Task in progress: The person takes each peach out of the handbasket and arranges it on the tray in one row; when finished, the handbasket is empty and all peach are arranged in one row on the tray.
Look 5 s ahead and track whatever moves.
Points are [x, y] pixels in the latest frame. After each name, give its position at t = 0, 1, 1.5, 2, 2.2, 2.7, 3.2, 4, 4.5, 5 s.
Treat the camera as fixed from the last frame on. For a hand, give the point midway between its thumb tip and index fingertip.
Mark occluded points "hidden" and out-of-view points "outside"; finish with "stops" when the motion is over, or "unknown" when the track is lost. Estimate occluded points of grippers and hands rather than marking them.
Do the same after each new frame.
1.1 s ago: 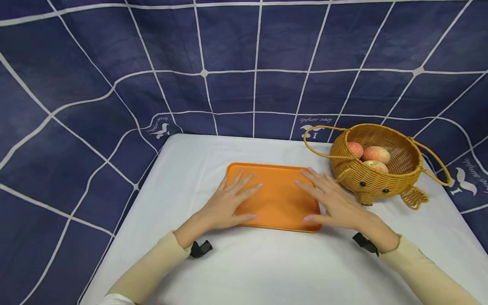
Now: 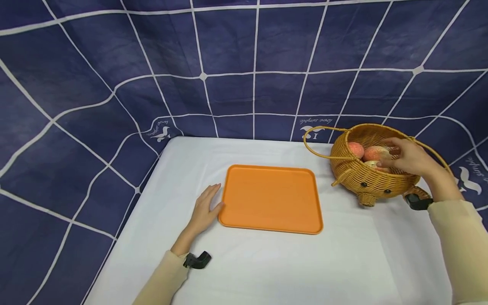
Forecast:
pink and yellow peach: [376, 167] [376, 167] [375, 164] [373, 161] [376, 159] [382, 145] [356, 137] [279, 149] [250, 164] [238, 175]
right hand: [381, 152] [379, 166] unknown

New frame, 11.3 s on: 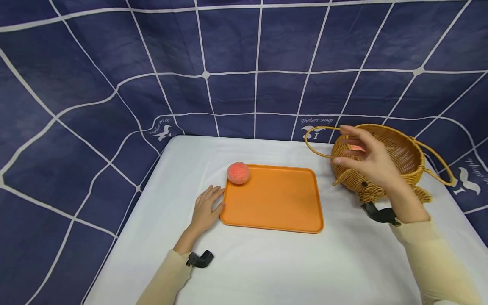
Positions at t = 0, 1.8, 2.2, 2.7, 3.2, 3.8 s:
pink and yellow peach: hidden hidden [364, 153] [378, 140] [367, 135] [306, 150]

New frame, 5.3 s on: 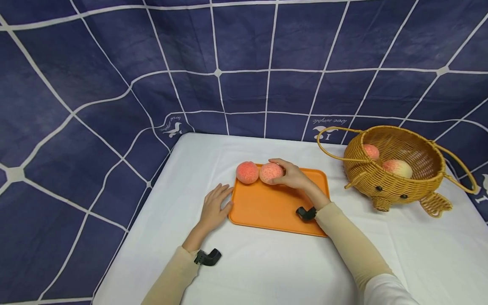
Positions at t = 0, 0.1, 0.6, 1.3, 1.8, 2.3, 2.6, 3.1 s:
right hand: [268, 171] [268, 171] [268, 172] [268, 173] [269, 171] [269, 172] [270, 172] [279, 170]

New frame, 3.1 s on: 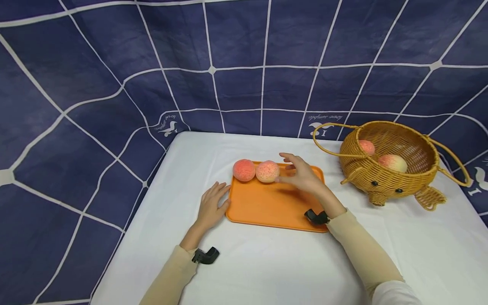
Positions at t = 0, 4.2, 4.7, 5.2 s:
pink and yellow peach: [393, 164] [387, 157] [397, 140] [379, 140]
right hand: [276, 167] [391, 157] [397, 137] [382, 138]

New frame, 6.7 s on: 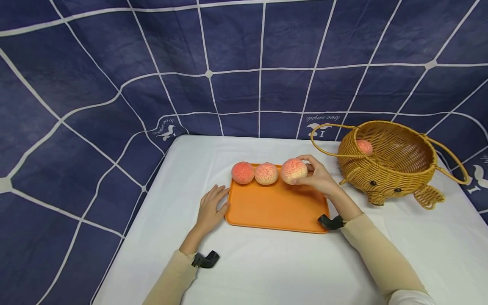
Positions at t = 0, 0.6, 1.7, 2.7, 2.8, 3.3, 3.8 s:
right hand: [293, 171] [292, 173] [292, 176] [291, 175] [292, 174] [304, 167] [380, 126]

